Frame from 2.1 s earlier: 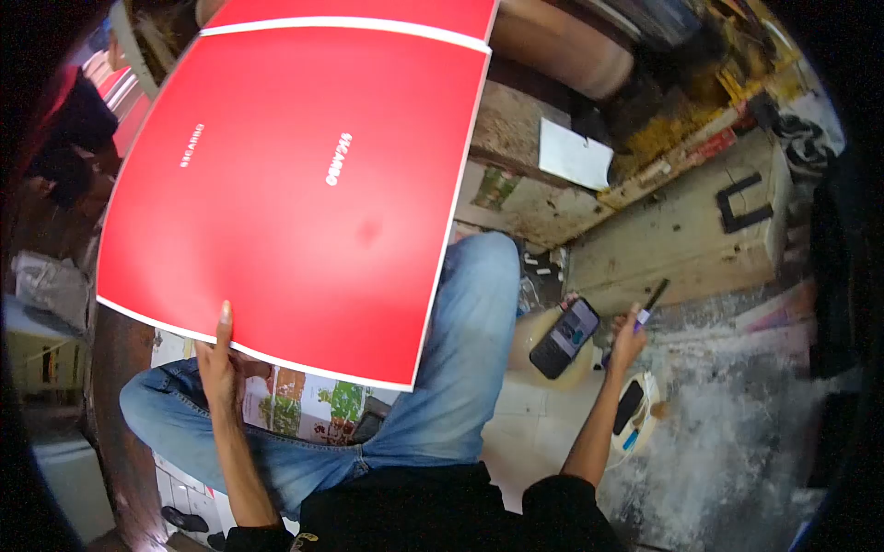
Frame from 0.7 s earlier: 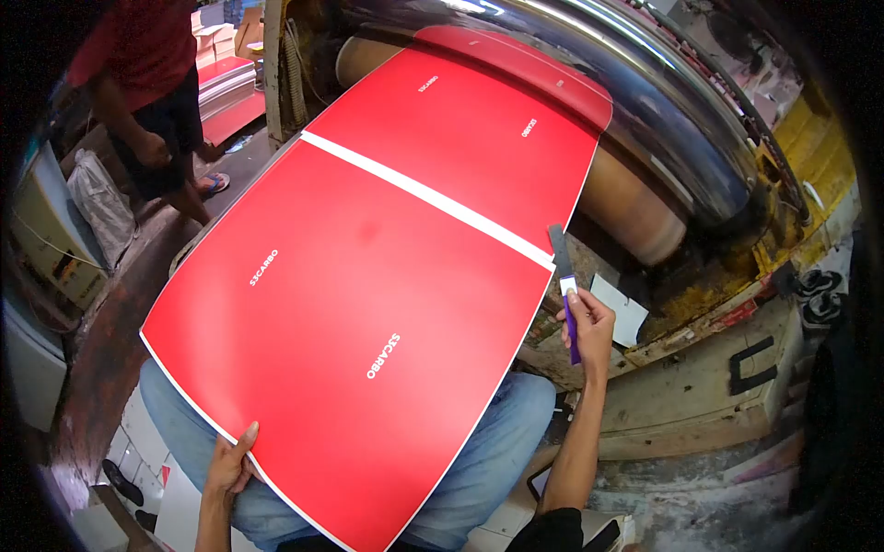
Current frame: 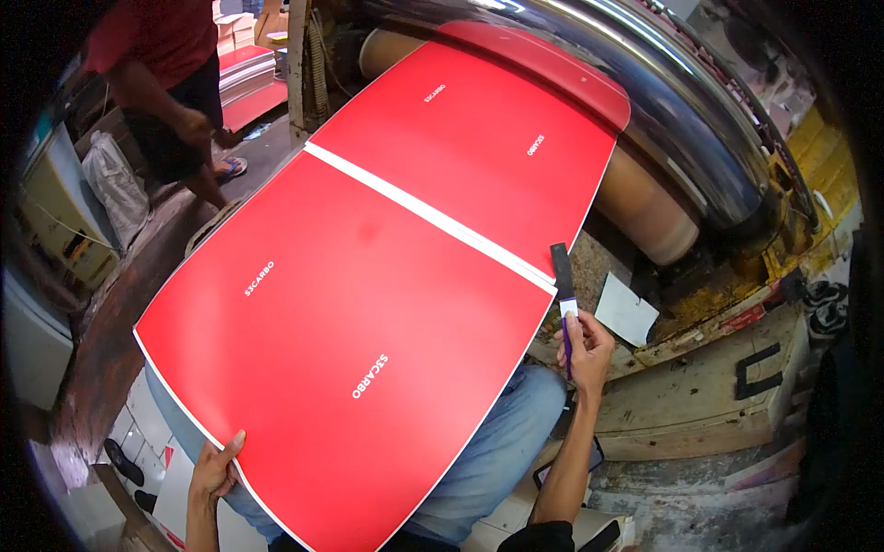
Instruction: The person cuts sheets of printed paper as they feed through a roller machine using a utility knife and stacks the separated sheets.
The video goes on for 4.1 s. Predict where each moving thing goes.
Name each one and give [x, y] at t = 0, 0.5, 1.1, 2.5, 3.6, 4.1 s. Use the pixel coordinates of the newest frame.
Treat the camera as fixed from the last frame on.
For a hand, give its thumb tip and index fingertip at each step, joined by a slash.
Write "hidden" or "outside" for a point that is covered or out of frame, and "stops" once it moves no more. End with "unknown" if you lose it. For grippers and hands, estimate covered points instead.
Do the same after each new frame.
purple-handled utility knife: [566, 304] [561, 285] [539, 280] [519, 336] [562, 238] [564, 201]
red printed sheet: [336, 338] [333, 340] [307, 340] [195, 501] stops
red printed sheet: [472, 149] [472, 149] [469, 151] [459, 164] [428, 193] [437, 188]
left hand: [240, 439]/[239, 421] [229, 441]/[228, 424] [198, 442]/[193, 418] [311, 253]/[298, 249] [477, 297]/[466, 299] [483, 309]/[466, 301]
right hand: [570, 319]/[565, 313] [570, 304]/[570, 294] [555, 284]/[540, 262] [551, 330]/[535, 300] [576, 253]/[564, 255] [585, 223]/[576, 231]

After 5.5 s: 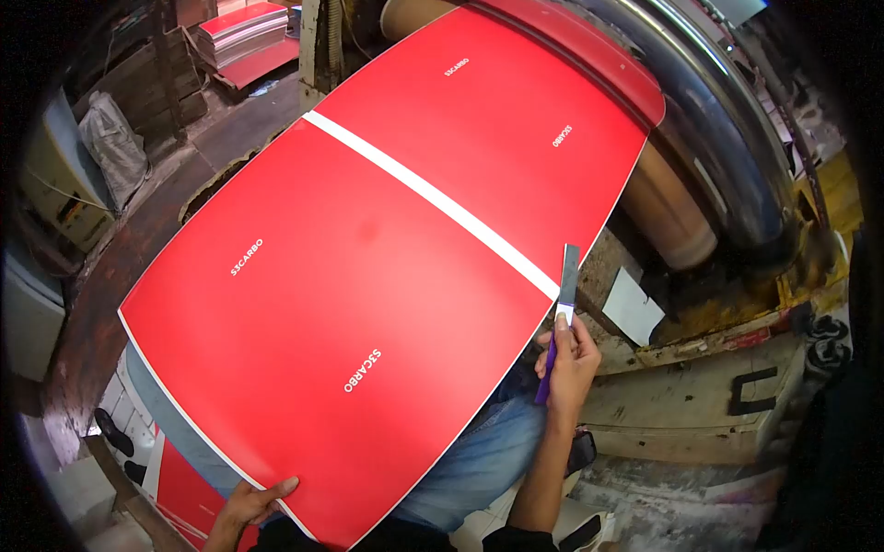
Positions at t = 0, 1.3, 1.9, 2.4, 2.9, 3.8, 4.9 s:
purple-handled utility knife: [564, 312] [488, 360] [477, 400] [454, 423] [423, 476] [564, 347] [622, 220]
red printed sheet: [325, 317] [247, 348] [131, 429] [195, 490] [201, 507] stops
red printed sheet: [483, 138] [464, 178] [424, 190] [426, 215] [455, 280] [399, 258] [359, 256]
left hand: [291, 480]/[289, 458] [217, 502]/[209, 473] [185, 538]/[177, 525] [208, 478]/[202, 476] [185, 394]/[199, 376] [325, 370]/[325, 362] [312, 395]/[320, 401]
right hand: [564, 319]/[555, 314] [509, 355]/[503, 329] [482, 393]/[477, 371] [463, 422]/[457, 394] [454, 468]/[451, 437] [548, 377]/[544, 360] [605, 222]/[628, 197]

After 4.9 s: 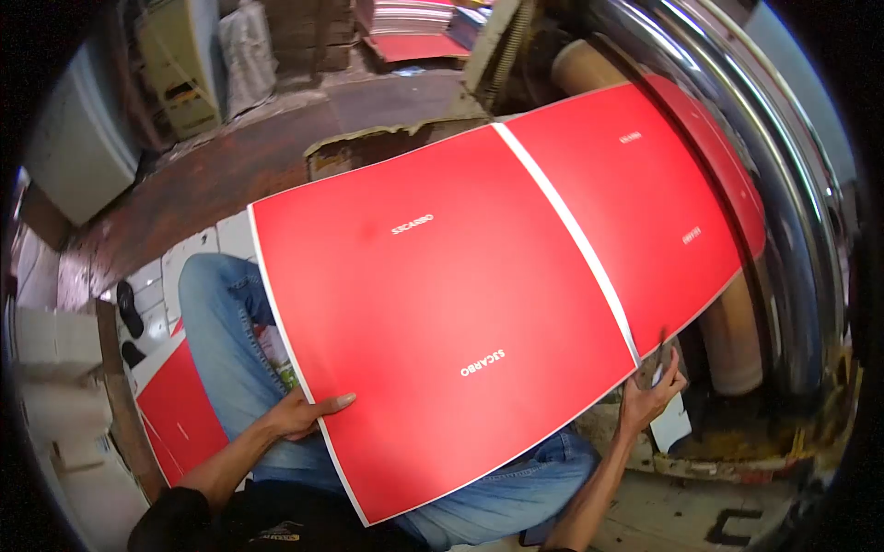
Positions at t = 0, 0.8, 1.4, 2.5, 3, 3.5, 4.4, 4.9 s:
purple-handled utility knife: [659, 366] [667, 341] [661, 338] [668, 396] [607, 390] [572, 413] [711, 356] [711, 337]
red printed sheet: [442, 310] [411, 282] [289, 265] [390, 263] [427, 258] [545, 203] stops
red printed sheet: [635, 207] [640, 186] [622, 180] [634, 206] [601, 204] [565, 216] [540, 256] [529, 274]
left hand: [348, 393]/[349, 399] [346, 403]/[349, 384] [232, 384]/[227, 359] [343, 323]/[342, 305] [423, 274]/[404, 274] [511, 306]/[522, 305] [445, 352]/[444, 353] [416, 379]/[408, 376]
right hand: [645, 362]/[672, 349] [666, 355]/[666, 321] [655, 349]/[656, 340] [658, 373]/[648, 384] [604, 398]/[603, 376] [568, 412]/[560, 387] [713, 355]/[703, 349] [713, 339]/[707, 334]

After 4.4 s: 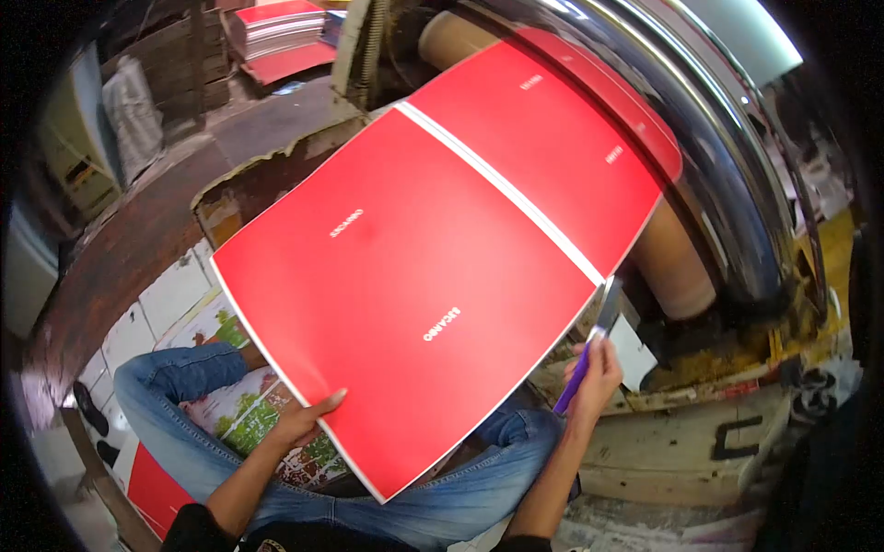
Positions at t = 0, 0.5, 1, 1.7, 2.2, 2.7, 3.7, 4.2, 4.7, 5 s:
purple-handled utility knife: [594, 338] [594, 318] [608, 288] [592, 308] [581, 329] [604, 382] [592, 415] [682, 452] [662, 473] [661, 473]
red printed sheet: [401, 290] [399, 310] [413, 301] [342, 289] [60, 410] [167, 508] stops
red printed sheet: [546, 145] [546, 145] [546, 145] [607, 142] [598, 133] [618, 118] [559, 201] [492, 216] [474, 221] [469, 239]
left hand: [340, 393]/[344, 391] [320, 423]/[318, 419] [312, 422]/[311, 411] [254, 443]/[237, 415] [130, 480]/[122, 473] [147, 480]/[139, 484] [504, 279]/[490, 269] [474, 305]/[468, 291] [447, 323]/[437, 300] [434, 324]/[418, 299]
right hand: [594, 337]/[585, 333] [596, 320]/[590, 315] [593, 309]/[592, 304] [602, 321]/[599, 291] [596, 339]/[591, 310] [602, 372]/[608, 342] [589, 431]/[600, 394] [664, 446]/[655, 446] [647, 462]/[644, 466] [647, 460]/[644, 463]

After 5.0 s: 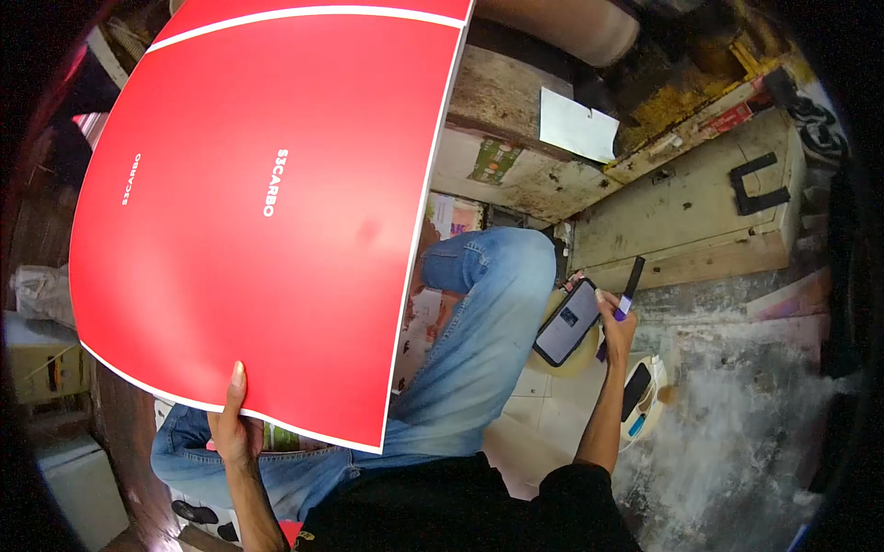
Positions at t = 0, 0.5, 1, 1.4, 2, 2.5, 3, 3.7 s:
purple-handled utility knife: [624, 304] [622, 302] [657, 277] [516, 104] [470, 82] [469, 102] [483, 104] outside
red printed sheet: [262, 228] [260, 243] [251, 242] [255, 245] [246, 245] [238, 262] [228, 271] [229, 276]
left hand: [235, 374]/[229, 350] [229, 396]/[226, 374] [234, 406]/[229, 388] [241, 416]/[238, 394] [226, 425]/[220, 401] [216, 431]/[209, 411] [220, 457]/[215, 435] [214, 461]/[222, 443]
right hand: [599, 296]/[602, 294] [592, 300]/[603, 294] [642, 264]/[632, 267] [510, 114]/[493, 114] [459, 98]/[452, 93] [461, 97]/[450, 116] [476, 101]/[465, 137] outside

